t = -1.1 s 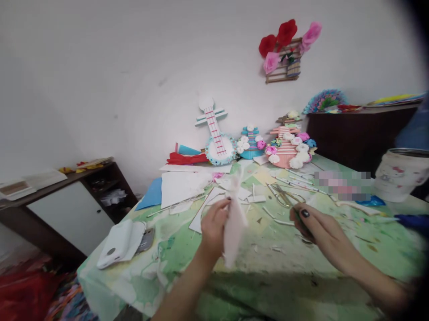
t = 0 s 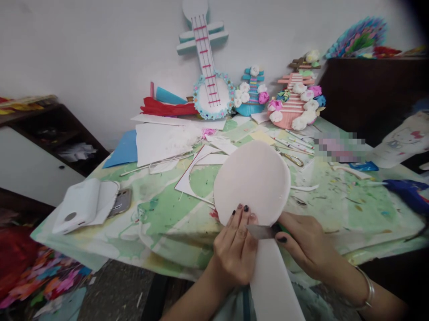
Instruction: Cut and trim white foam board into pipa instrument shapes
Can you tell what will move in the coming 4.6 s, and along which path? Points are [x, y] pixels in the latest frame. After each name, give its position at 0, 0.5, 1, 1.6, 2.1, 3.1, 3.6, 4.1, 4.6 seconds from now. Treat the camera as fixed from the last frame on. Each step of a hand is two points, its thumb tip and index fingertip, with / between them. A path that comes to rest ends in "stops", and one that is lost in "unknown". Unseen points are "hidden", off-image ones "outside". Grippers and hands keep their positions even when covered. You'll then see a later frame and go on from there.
white pipa-shaped foam board: [258, 210] [257, 208] [256, 206] [248, 201] [262, 191] [259, 189] [262, 189] [268, 194] [263, 193]
green utility knife: [275, 231] [278, 225] [282, 224] [303, 220] [310, 206] [322, 195] [293, 215] [286, 205] [280, 209]
curved white foam strip: [288, 192] [284, 190] [284, 188] [267, 181] [294, 175] [306, 169] [289, 182] stops
left hand: [253, 240]/[258, 219] [251, 237]/[257, 221] [249, 236]/[254, 219] [236, 227]/[244, 206] [255, 223]/[262, 204] [247, 212]/[258, 196] [252, 217]/[263, 201] [260, 222]/[271, 206] [252, 223]/[265, 205]
right hand: [275, 234]/[269, 231] [279, 227]/[277, 231] [280, 226]/[282, 231] [289, 225]/[290, 221] [277, 204]/[282, 209] [298, 188]/[300, 183] [287, 215]/[288, 228] [286, 209]/[286, 222] [280, 214]/[284, 227]

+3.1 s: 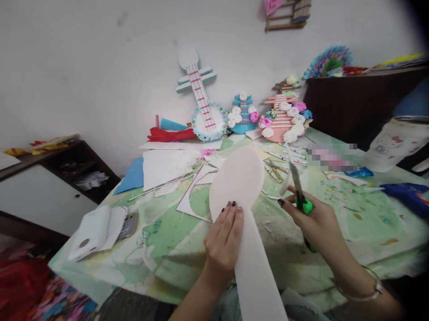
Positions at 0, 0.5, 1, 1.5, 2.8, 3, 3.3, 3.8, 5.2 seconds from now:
white pipa-shaped foam board: [245, 205] [247, 206] [252, 210] [248, 209] [252, 209] [247, 206] [235, 195] [226, 172] [222, 175]
green utility knife: [304, 207] [277, 228] [269, 218] [267, 223] [286, 224] [282, 222] [289, 217] [308, 171] [265, 133]
curved white foam strip: [287, 183] [273, 197] stops
left hand: [236, 228]/[243, 212] [239, 232]/[248, 217] [247, 237]/[255, 220] [240, 238]/[248, 220] [246, 238]/[251, 220] [244, 236]/[249, 217] [232, 212]/[237, 198] [235, 189]/[223, 155] [197, 162]/[225, 174]
right hand: [282, 202]/[285, 196] [271, 228]/[275, 241] [268, 222]/[271, 235] [266, 227]/[272, 241] [263, 216]/[268, 226] [262, 215]/[262, 219] [266, 207]/[267, 206] [278, 172]/[277, 168] [256, 138]/[252, 137]

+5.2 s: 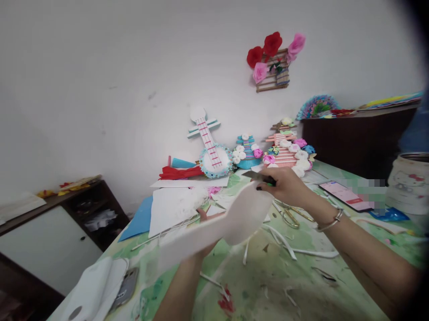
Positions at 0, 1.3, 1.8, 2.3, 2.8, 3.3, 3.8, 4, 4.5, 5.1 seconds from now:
white pipa-shaped foam board: [228, 225] [261, 227] [264, 229] [261, 230] [264, 228] [260, 223] [261, 227] [260, 226] [262, 225] [265, 225]
green utility knife: [267, 180] [298, 248] [301, 247] [307, 248] [303, 247] [313, 246] [300, 251] [296, 250] [305, 246] [310, 247]
left hand: [203, 212]/[232, 222] [269, 256]/[265, 226] [271, 266]/[277, 252] [267, 265]/[271, 249] [274, 268]/[277, 253] [269, 270]/[253, 222] [270, 272]/[257, 226] [269, 273]/[259, 232] [270, 274]/[259, 226] [272, 277]/[262, 227]
right hand: [259, 185]/[255, 183] [272, 251]/[270, 246] [278, 249]/[271, 238] [283, 249]/[277, 239] [277, 249]/[271, 239] [288, 245]/[282, 237] [279, 256]/[272, 247] [276, 254]/[268, 244] [286, 249]/[279, 240] [288, 250]/[280, 241]

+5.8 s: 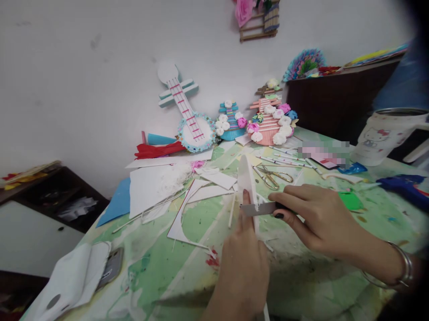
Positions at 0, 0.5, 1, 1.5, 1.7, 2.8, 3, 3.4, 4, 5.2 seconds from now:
white pipa-shaped foam board: [248, 191] [251, 190] [251, 189] [250, 190] [250, 190] [256, 189] [254, 187] [256, 188] [257, 197] [230, 208]
green utility knife: [296, 205] [295, 203] [300, 202] [291, 200] [298, 200] [293, 199] [296, 196] [295, 197] [302, 192] [286, 159]
left hand: [254, 238]/[245, 193] [257, 242]/[253, 198] [256, 242]/[249, 207] [255, 242]/[251, 208] [254, 241]/[248, 208] [260, 252]/[252, 207] [256, 252]/[250, 205] [258, 254]/[251, 206] [259, 256]/[254, 206] [232, 235]/[226, 206]
right hand: [277, 211]/[271, 205] [274, 208]/[268, 201] [278, 204]/[272, 198] [272, 204]/[264, 197] [279, 203]/[272, 197] [274, 203]/[267, 198] [278, 199]/[270, 194] [274, 200]/[267, 195] [284, 192]/[276, 189] [285, 163]/[280, 165]

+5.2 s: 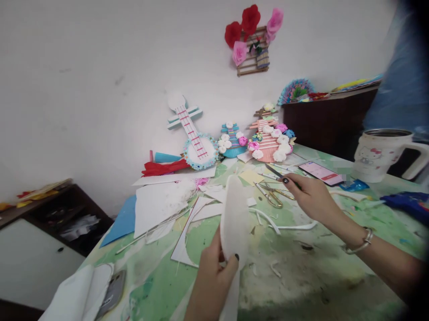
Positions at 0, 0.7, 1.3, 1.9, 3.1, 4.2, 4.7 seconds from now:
white pipa-shaped foam board: [234, 227] [213, 208] [214, 176] [225, 179] [225, 159] [223, 158] [226, 157]
green utility knife: [285, 179] [273, 204] [264, 202] [293, 177] [244, 171] [249, 168] [250, 168]
right hand: [284, 183]/[280, 184] [254, 191]/[259, 191] [254, 186]/[250, 185] [275, 176]/[273, 173] [229, 169]/[231, 172] [234, 165]/[231, 161] [235, 164]/[234, 164]

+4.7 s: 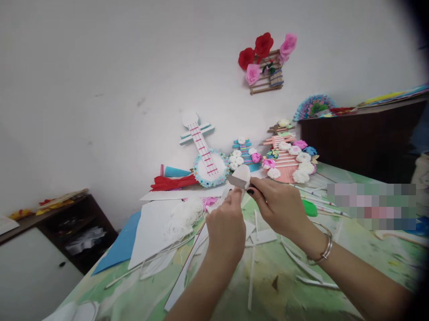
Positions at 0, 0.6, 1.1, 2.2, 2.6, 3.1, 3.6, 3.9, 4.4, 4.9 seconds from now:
white pipa-shaped foam board: [239, 178] [231, 178] [237, 173] [231, 179] [231, 183] [229, 183] [233, 187] [227, 188] [234, 185] [234, 184]
green utility knife: [270, 195] [275, 189] hidden [266, 208] [265, 210] [264, 209] [264, 209] [262, 194] [262, 208] [266, 205]
left hand: [231, 206]/[236, 190] [225, 203]/[230, 180] [227, 197]/[233, 176] [221, 204]/[224, 188] [228, 206]/[228, 203] [226, 201]/[224, 195] [229, 208]/[231, 215] [226, 201]/[224, 189] [227, 206]/[229, 213] [227, 203]/[227, 203]
right hand: [250, 189]/[248, 188] [257, 181]/[253, 184] unknown

